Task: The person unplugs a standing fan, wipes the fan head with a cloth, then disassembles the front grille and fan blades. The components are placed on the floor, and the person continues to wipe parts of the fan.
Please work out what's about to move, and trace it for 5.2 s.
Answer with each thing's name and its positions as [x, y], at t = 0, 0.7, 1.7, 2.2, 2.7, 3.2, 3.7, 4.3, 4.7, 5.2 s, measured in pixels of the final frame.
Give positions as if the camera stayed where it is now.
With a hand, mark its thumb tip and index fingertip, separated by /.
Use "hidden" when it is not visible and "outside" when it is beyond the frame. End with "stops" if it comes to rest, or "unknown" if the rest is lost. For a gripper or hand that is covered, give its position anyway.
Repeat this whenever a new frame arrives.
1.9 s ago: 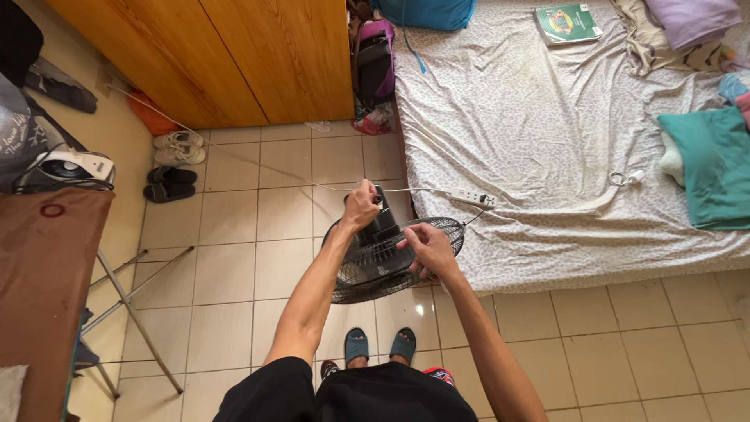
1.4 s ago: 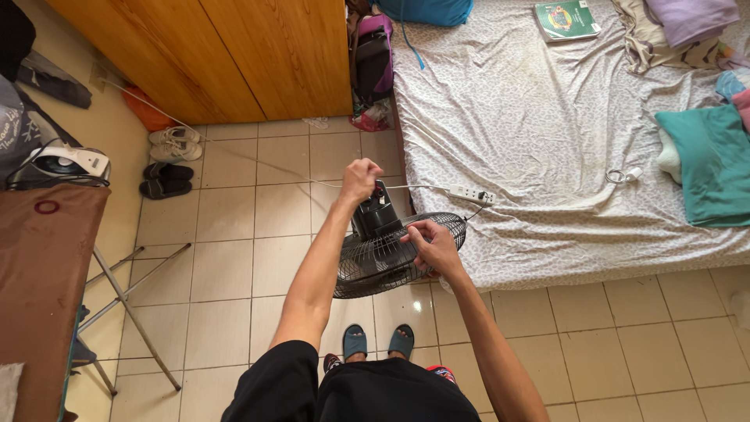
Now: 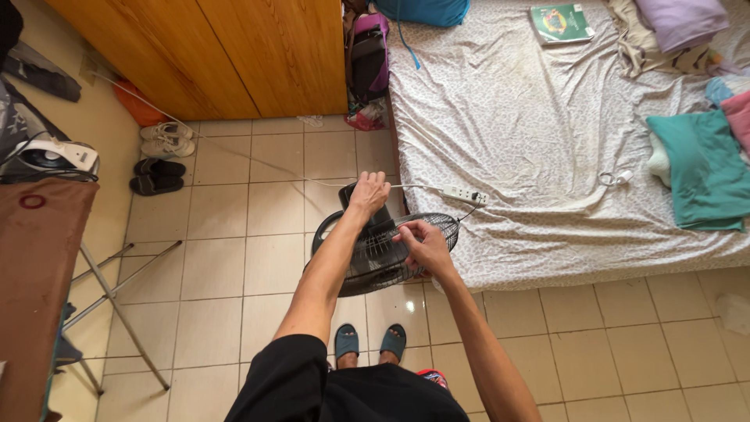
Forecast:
black standing fan: [379, 241] [379, 241] [373, 243] [374, 241] [345, 232] stops
small white piece: hidden hidden hidden hidden hidden hidden hidden hidden [46, 177] [36, 203]
left hand: [383, 191]/[381, 189] [374, 179]/[369, 178] [374, 191]/[361, 197] [369, 191]/[360, 192] [290, 211]/[294, 217] [144, 286]/[152, 287] [14, 364]/[23, 358] [41, 267]/[31, 273] [62, 183]/[59, 189] [19, 306]/[5, 305]
right hand: [403, 227]/[401, 230] [404, 228]/[399, 230] [402, 209]/[395, 210] [402, 217]/[395, 218] [402, 214]/[395, 215] [186, 253]/[182, 257] [4, 314]/[8, 320] [8, 250]/[17, 255] [61, 183]/[62, 179] [30, 248]/[32, 249]

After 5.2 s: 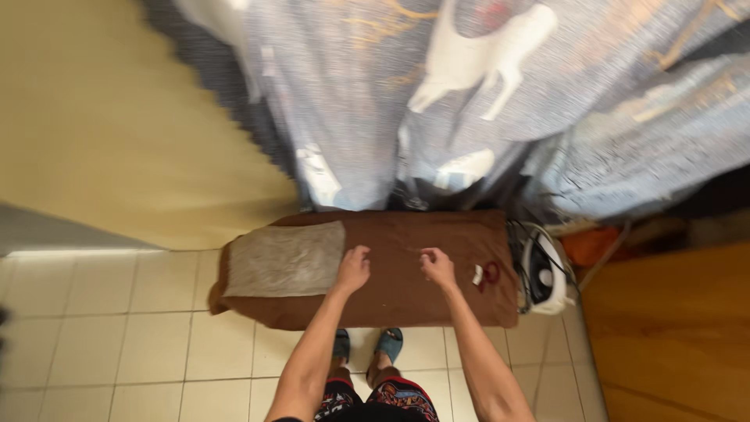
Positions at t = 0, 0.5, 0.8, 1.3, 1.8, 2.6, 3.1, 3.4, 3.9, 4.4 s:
grey-beige cloth: [285, 260] [272, 257] [282, 250] [297, 245] [369, 312] outside outside outside outside outside
left hand: [367, 258]/[367, 247] [253, 271]/[232, 261] [264, 275]/[250, 261] [304, 274]/[280, 245] [349, 309]/[358, 292] outside outside outside outside outside
right hand: [422, 253]/[420, 248] [315, 260]/[329, 249] [318, 257]/[341, 249] [327, 237]/[326, 237] [382, 306]/[410, 294] outside outside outside outside outside

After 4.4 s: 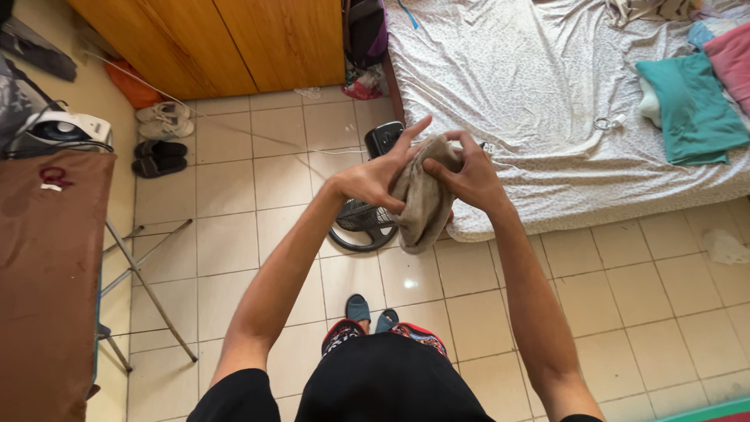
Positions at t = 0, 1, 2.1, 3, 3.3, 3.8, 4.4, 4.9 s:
grey-beige cloth: [424, 191] [407, 164] [425, 142] [360, 273] [340, 261] [315, 285] stops
left hand: [406, 210]/[431, 114] [432, 119]/[417, 112] [412, 165]/[395, 155] [328, 284]/[322, 282] [318, 271]/[315, 271] [343, 246]/[340, 243] [463, 183]/[459, 171] [513, 126]/[504, 118]
right hand: [427, 164]/[443, 141] [441, 169]/[436, 141] [490, 132]/[485, 105] [381, 272]/[378, 262] [353, 259]/[350, 256] [380, 238]/[379, 235] [489, 160]/[492, 156] [520, 125]/[522, 119]

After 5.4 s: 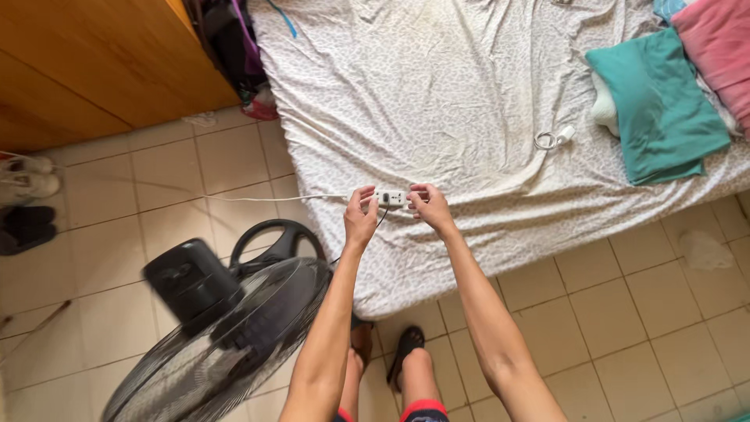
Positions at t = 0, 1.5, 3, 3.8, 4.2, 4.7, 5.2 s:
black standing fan: [223, 334] [223, 334] [274, 289] [273, 291] [266, 340] outside outside
black power cord with plug: [386, 199] hidden [340, 257] [276, 296] [271, 379] outside outside
left hand: [375, 199]/[372, 187] [394, 188]/[392, 182] [265, 267]/[264, 258] [252, 261]/[259, 264] [257, 299]/[256, 306] [241, 420]/outside outside
right hand: [414, 194]/[414, 189] [385, 174]/[394, 179] [314, 269]/[318, 259] [258, 315]/[256, 308] [237, 405]/[248, 397] outside outside

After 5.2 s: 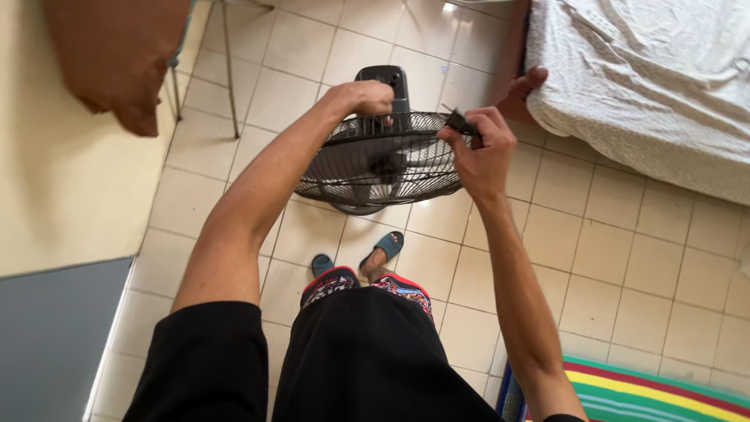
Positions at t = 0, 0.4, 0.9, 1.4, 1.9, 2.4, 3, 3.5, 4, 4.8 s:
black standing fan: [382, 149] [329, 166] [303, 178] [288, 185] [283, 193] [290, 186] [287, 189] [298, 189] [301, 187] [290, 182]
black power cord with plug: [462, 124] [369, 145] [320, 154] [339, 146] [286, 163] [305, 161] [329, 159] [410, 160] [435, 188] [426, 184]
left hand: [385, 113]/[373, 119] [322, 138]/[316, 144] [289, 146]/[287, 150] [238, 220]/[227, 185] [240, 193]/[226, 178] [240, 199]/[230, 185] [232, 195]/[223, 184] [207, 190]/[227, 191] [212, 184]/[227, 184] [277, 186]/[262, 163]
right hand: [439, 129]/[456, 125] [351, 154]/[367, 143] [304, 165]/[315, 151] [323, 154]/[332, 150] [282, 170]/[286, 148] [303, 171]/[304, 148] [323, 171]/[324, 149] [397, 159]/[397, 158] [424, 187]/[430, 187] [413, 181]/[422, 176]

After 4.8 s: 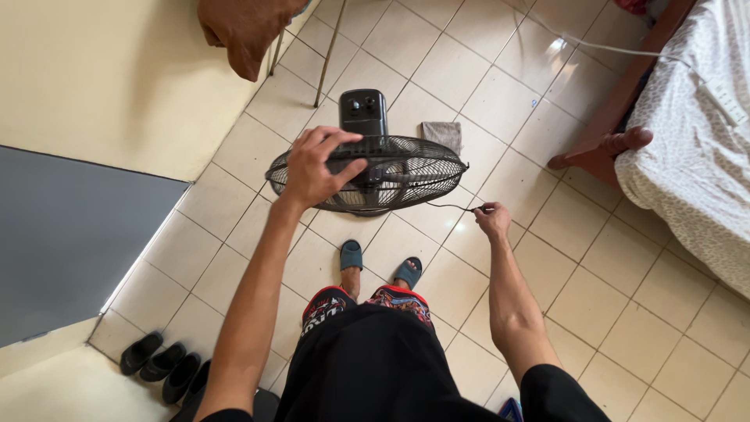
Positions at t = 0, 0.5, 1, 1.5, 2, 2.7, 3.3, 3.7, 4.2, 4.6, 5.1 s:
black power cord with plug: [484, 210] [481, 186] [489, 24] [511, 72] [522, 95] [457, 119] [438, 109] [510, 150] [467, 87] outside [402, 108]
left hand: [364, 163]/[356, 139] [356, 160]/[351, 136] [416, 122]/[407, 69] [330, 72]/[330, 71] [300, 102]/[298, 86] [437, 37]/[443, 25] [281, 121]/[268, 91] [322, 161]/[322, 150] [376, 112]/[396, 96] [353, 116]/[351, 117] [349, 143]/[342, 135]
right hand: [472, 203]/[482, 201] [469, 183]/[478, 180] outside unknown

